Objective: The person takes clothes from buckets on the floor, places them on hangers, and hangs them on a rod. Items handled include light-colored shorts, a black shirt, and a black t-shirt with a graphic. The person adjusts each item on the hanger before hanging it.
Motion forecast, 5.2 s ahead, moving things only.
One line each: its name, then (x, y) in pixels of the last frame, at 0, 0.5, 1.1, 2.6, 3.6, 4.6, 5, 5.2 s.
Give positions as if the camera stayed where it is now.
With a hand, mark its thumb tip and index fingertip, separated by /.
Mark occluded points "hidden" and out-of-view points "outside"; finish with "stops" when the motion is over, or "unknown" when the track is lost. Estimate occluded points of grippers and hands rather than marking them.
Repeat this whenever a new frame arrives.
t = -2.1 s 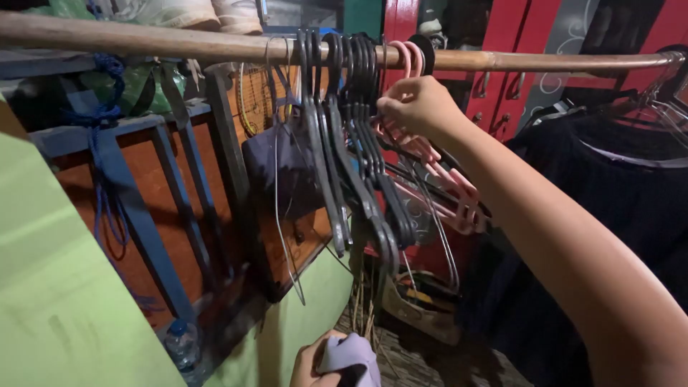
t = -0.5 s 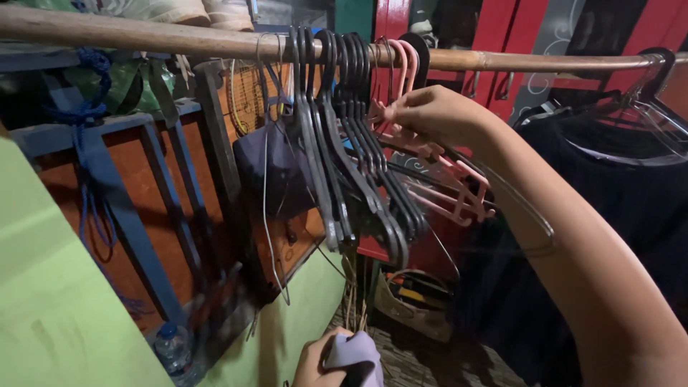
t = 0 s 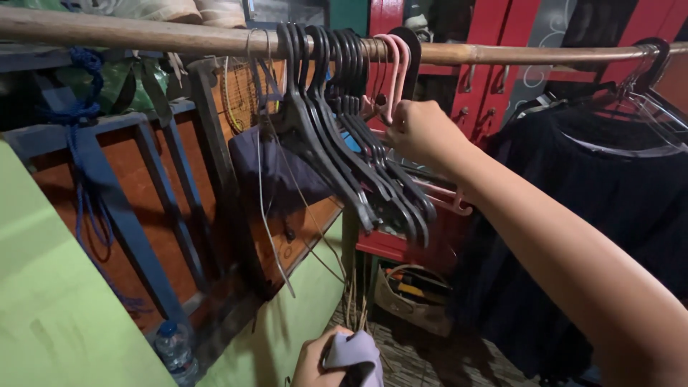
lavender shorts: (356, 358) (356, 357) outside outside outside outside outside outside
thin wire hanger: (414, 161) (422, 152) (513, 243) outside outside outside outside outside
left hand: (361, 363)/(359, 346) (363, 368)/(361, 347) (371, 367)/(380, 347) outside outside outside outside outside
right hand: (393, 134)/(398, 131) (407, 110)/(398, 101) (577, 303)/(568, 274) outside outside outside outside outside

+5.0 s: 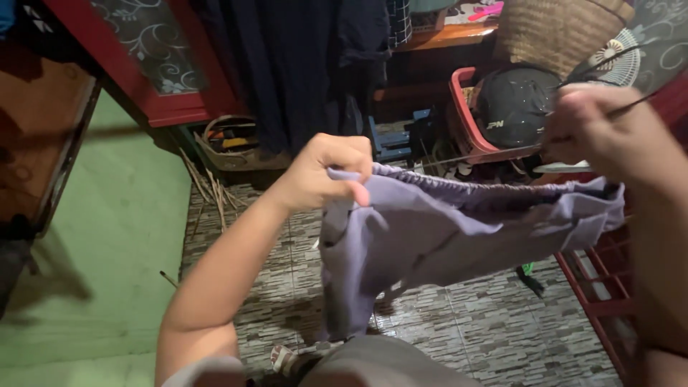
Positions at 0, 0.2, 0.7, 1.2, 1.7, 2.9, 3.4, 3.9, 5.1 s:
lavender shorts: (441, 234) (437, 240) (454, 243) (447, 240) (452, 247) (421, 238) (410, 239) (397, 237) outside
thin wire hanger: (527, 151) (517, 168) (535, 142) (518, 157) (506, 140) (438, 128) (407, 133) (429, 135) outside
left hand: (372, 205)/(351, 190) (404, 222)/(360, 194) (351, 204)/(383, 210) (399, 195)/(376, 176) (376, 194)/(389, 178) (324, 165)/(327, 177) (309, 153)/(311, 173) (318, 167)/(327, 167) outside
right hand: (566, 106)/(560, 135) (532, 125)/(564, 158) (584, 71)/(580, 116) (555, 117)/(531, 155) (555, 76)/(552, 97) (562, 154)/(546, 161) (540, 173)/(532, 154) (528, 177)/(519, 177) outside

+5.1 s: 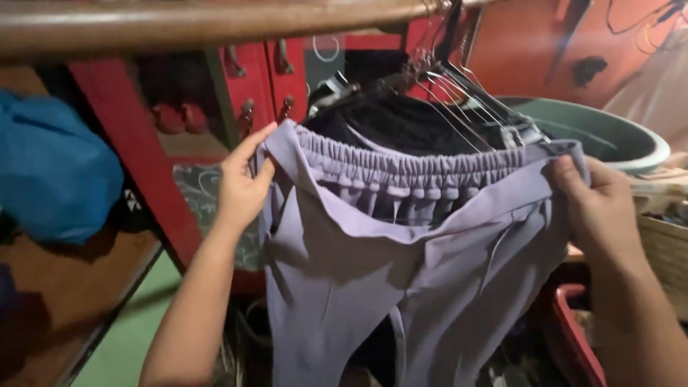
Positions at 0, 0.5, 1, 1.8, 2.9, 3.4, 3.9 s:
lavender shorts: (403, 258) (381, 218) (377, 223) (389, 223) (406, 233) (402, 220) (394, 234)
thin wire hanger: (421, 91) (392, 82) (392, 88) (402, 98) (427, 93) (417, 91) (409, 92)
left hand: (272, 162)/(273, 128) (265, 148)/(271, 118) (293, 160)/(288, 125) (278, 128)/(287, 140) (282, 134)/(282, 131) (291, 160)/(296, 141) (289, 209)/(285, 194)
right hand: (564, 163)/(549, 172) (488, 183)/(507, 142) (474, 186)/(474, 149) (533, 151)/(527, 157) (565, 183)/(551, 188) (545, 207)/(552, 182) (490, 294)/(497, 282)

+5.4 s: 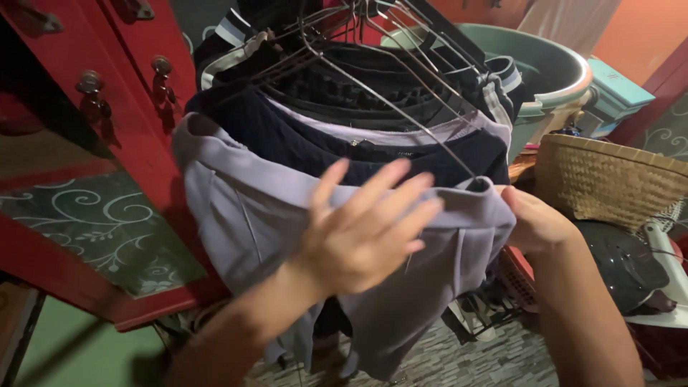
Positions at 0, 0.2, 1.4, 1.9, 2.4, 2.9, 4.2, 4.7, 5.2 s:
lavender shorts: (349, 258) (357, 257) (334, 243) (350, 254) (341, 256) (351, 252) (330, 248) (344, 254) (323, 247)
thin wire hanger: (325, 75) (325, 74) (327, 76) (338, 74) (318, 76) (318, 76) (318, 76) (307, 70) (310, 75)
left hand: (420, 234)/(433, 197) (484, 195)/(487, 153) (448, 156)/(470, 136) (467, 160)/(492, 134) (348, 164)/(373, 109) (185, 178)/(183, 169) (264, 289)/(232, 275) (481, 166)/(493, 125) (484, 182)/(491, 151)
right hand: (507, 195)/(463, 197) (504, 217)/(449, 194) (556, 205)/(569, 148) (506, 183)/(489, 177) (462, 182)/(489, 151) (497, 141)/(491, 161) (437, 245)/(452, 241) (456, 275)/(465, 258) (437, 270)/(426, 265)

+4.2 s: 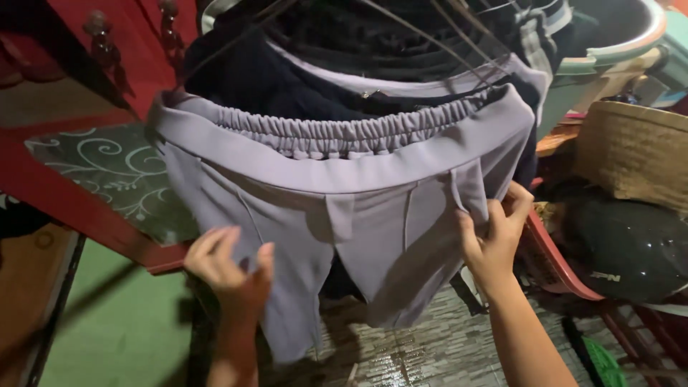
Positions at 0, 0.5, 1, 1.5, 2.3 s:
lavender shorts: (344, 210) (357, 216) (336, 207) (329, 213) (363, 207)
thin wire hanger: (339, 16) (322, 0) (316, 7) (331, 16) (331, 16)
left hand: (275, 245)/(243, 229) (521, 127)/(545, 75) (521, 146)/(536, 109) (500, 147)/(510, 113) (234, 193)/(224, 175)
right hand: (457, 213)/(474, 210) (475, 246)/(487, 229) (455, 239)/(443, 233) (454, 239)/(460, 239) (503, 210)/(469, 206)

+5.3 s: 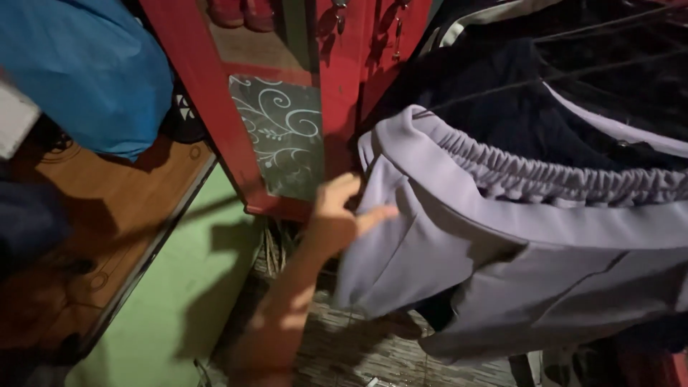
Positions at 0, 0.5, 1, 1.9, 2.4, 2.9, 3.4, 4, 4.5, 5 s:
lavender shorts: (505, 253) (521, 268) (510, 246) (465, 233) (519, 249) (519, 249) (519, 249) hidden hidden hidden
left hand: (396, 210)/(366, 201) (407, 286)/(367, 261) (348, 252)/(352, 251) (344, 193)/(353, 180) (352, 251)/(345, 230) (391, 316)/(391, 301) outside outside outside outside

